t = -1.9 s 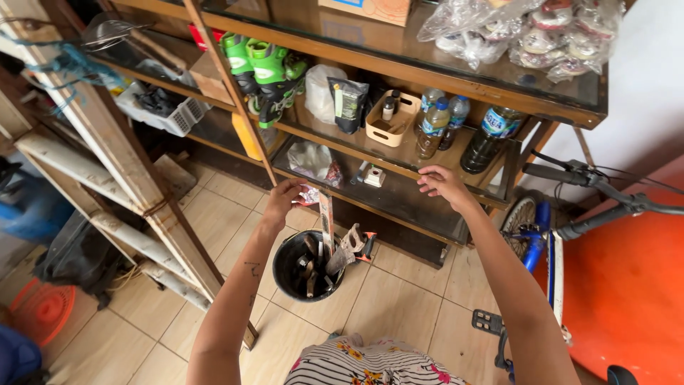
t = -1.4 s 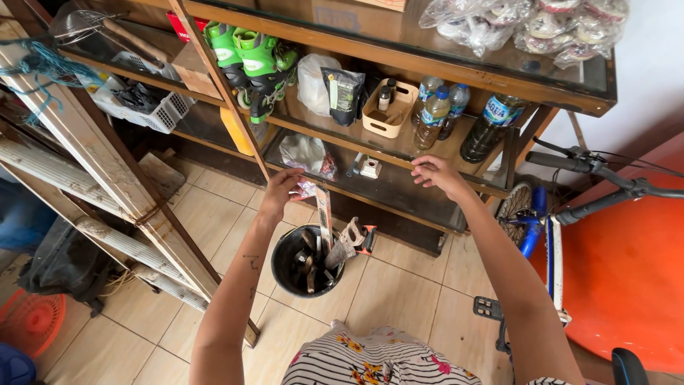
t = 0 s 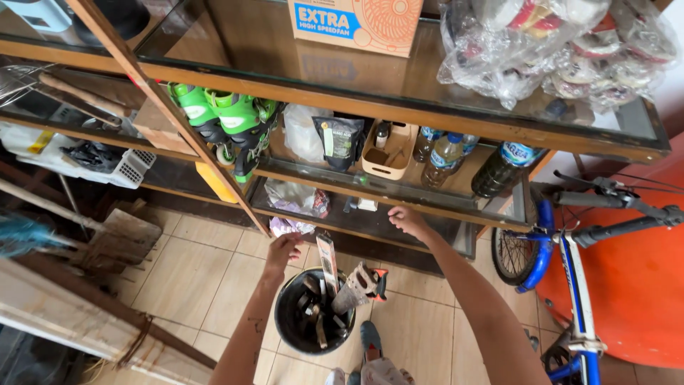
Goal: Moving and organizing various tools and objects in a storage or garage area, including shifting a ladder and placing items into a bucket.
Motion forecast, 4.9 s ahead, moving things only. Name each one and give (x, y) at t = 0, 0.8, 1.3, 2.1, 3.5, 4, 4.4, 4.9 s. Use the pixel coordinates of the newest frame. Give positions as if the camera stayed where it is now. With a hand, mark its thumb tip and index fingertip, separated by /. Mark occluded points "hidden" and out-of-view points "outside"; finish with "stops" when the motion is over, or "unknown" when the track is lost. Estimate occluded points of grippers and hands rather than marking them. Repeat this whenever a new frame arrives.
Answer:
cream wall socket with dark red center: (368, 204) (368, 204) (368, 204) (365, 197) (375, 232) (391, 227) (391, 234) (390, 248)
left hand: (295, 239)/(300, 232) (303, 227)/(306, 222) (312, 215)/(315, 210) (317, 209)/(320, 204) (320, 223)/(324, 217) (329, 237)/(333, 231) (340, 244)/(344, 236) (373, 273)/(357, 231)
right hand: (388, 218)/(388, 214) (364, 219)/(366, 213) (365, 206)/(369, 197) (368, 212)/(367, 186) (380, 235)/(380, 222) (395, 234)/(399, 215) (397, 244)/(406, 216) (396, 259)/(406, 226)

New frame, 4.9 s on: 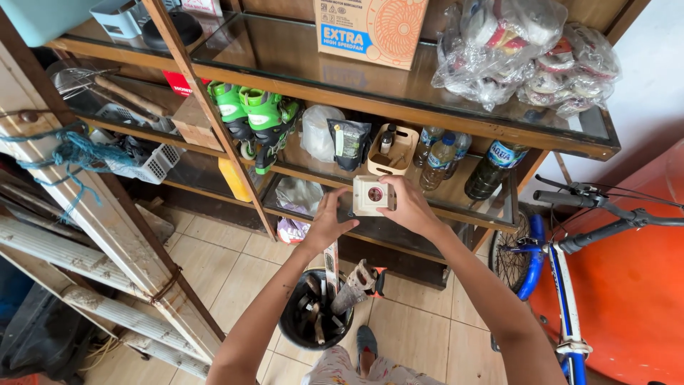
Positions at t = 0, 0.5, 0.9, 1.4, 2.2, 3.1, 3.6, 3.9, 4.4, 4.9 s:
cream wall socket with dark red center: (371, 197) (363, 207) (345, 211) (315, 240) (298, 346) outside outside outside outside outside
left hand: (357, 224)/(346, 189) (357, 221)/(349, 188) (342, 225)/(330, 195) (317, 251)/(296, 221) (302, 343)/(274, 322) outside outside outside outside outside
right hand: (377, 209)/(384, 179) (369, 219)/(370, 191) (367, 222)/(359, 187) (374, 213)/(367, 204) (302, 302)/(283, 282) outside outside outside outside outside

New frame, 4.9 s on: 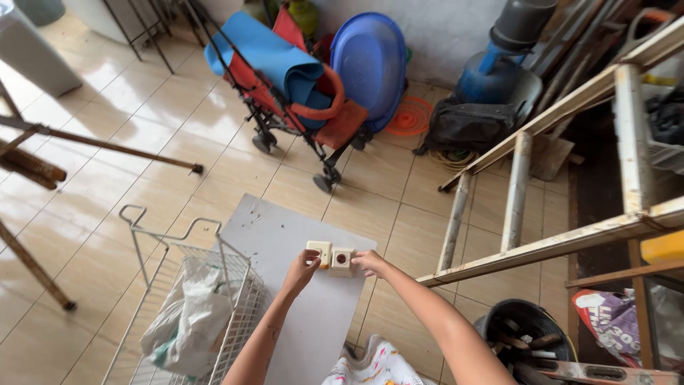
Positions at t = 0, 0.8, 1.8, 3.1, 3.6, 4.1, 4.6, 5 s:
cream wall socket with dark red center: (342, 261) (348, 289) (348, 289) hidden hidden hidden hidden hidden
left hand: (320, 257)/(317, 251) (417, 285)/(419, 275) (629, 362)/(595, 364) outside outside outside (673, 356)/(676, 361) (668, 362)/(669, 365)
right hand: (349, 259)/(353, 252) (517, 307)/(506, 292) outside outside outside outside outside outside

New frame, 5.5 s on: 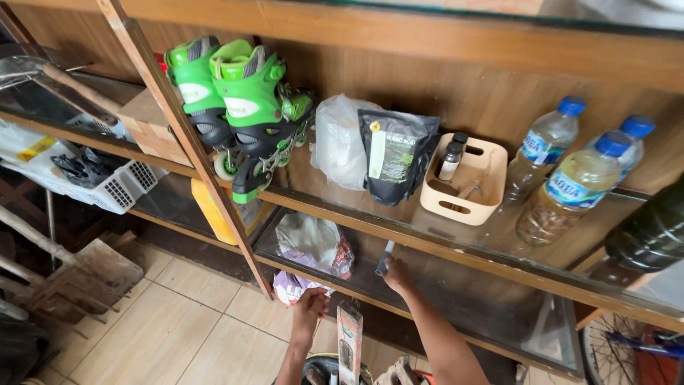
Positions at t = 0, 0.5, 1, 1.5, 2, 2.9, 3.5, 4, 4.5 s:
grey and white PVC pipe with green tap: (386, 257) (393, 257) (397, 267) (399, 330) outside hidden hidden hidden hidden
left hand: (321, 296)/(326, 292) (314, 293)/(318, 287) (309, 305)/(313, 301) (292, 356)/(299, 349) outside outside outside unknown
right hand: (380, 272)/(385, 259) (378, 278)/(381, 258) (385, 299)/(385, 288) (379, 341)/(379, 330) outside outside outside unknown

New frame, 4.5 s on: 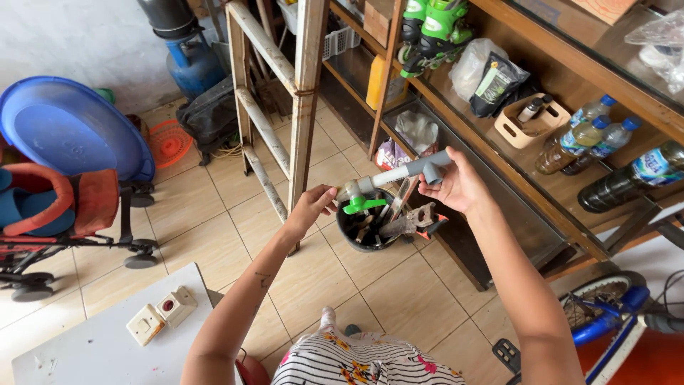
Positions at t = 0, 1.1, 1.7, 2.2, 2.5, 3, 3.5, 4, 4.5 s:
grey and white PVC pipe with green tap: (393, 176) (207, 238) (84, 373) outside outside outside (93, 379) stops
left hand: (335, 189)/(340, 193) (151, 292)/(166, 288) outside outside outside outside outside (128, 344)/(140, 339) (176, 277)/(189, 278)
right hand: (450, 147)/(428, 158) (229, 194)/(225, 203) (137, 366)/(124, 360) outside (172, 380)/outside (185, 370)/(164, 383) (179, 355)/(164, 363) (195, 280)/(194, 276) (269, 214)/(272, 214)

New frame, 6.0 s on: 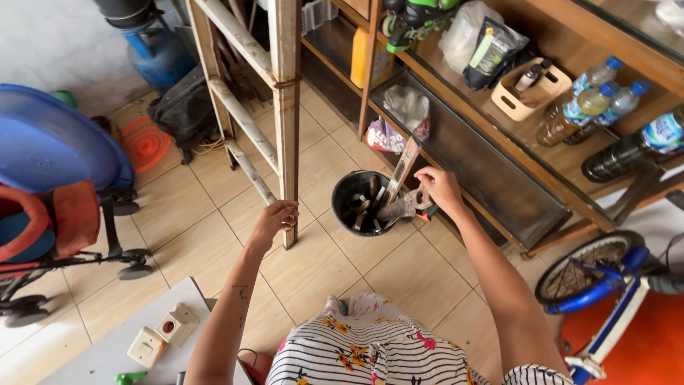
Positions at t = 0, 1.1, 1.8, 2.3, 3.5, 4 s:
left hand: (289, 208)/(297, 205) (333, 181)/(341, 180) (360, 178)/(364, 177) (368, 189)/(371, 188) (363, 225)/(358, 235) (356, 224)/(355, 234)
right hand: (417, 175)/(416, 174) (443, 171)/(441, 171) (444, 169)/(442, 164) (415, 194)/(414, 188) (394, 244)/(395, 239) (392, 252)/(393, 238)

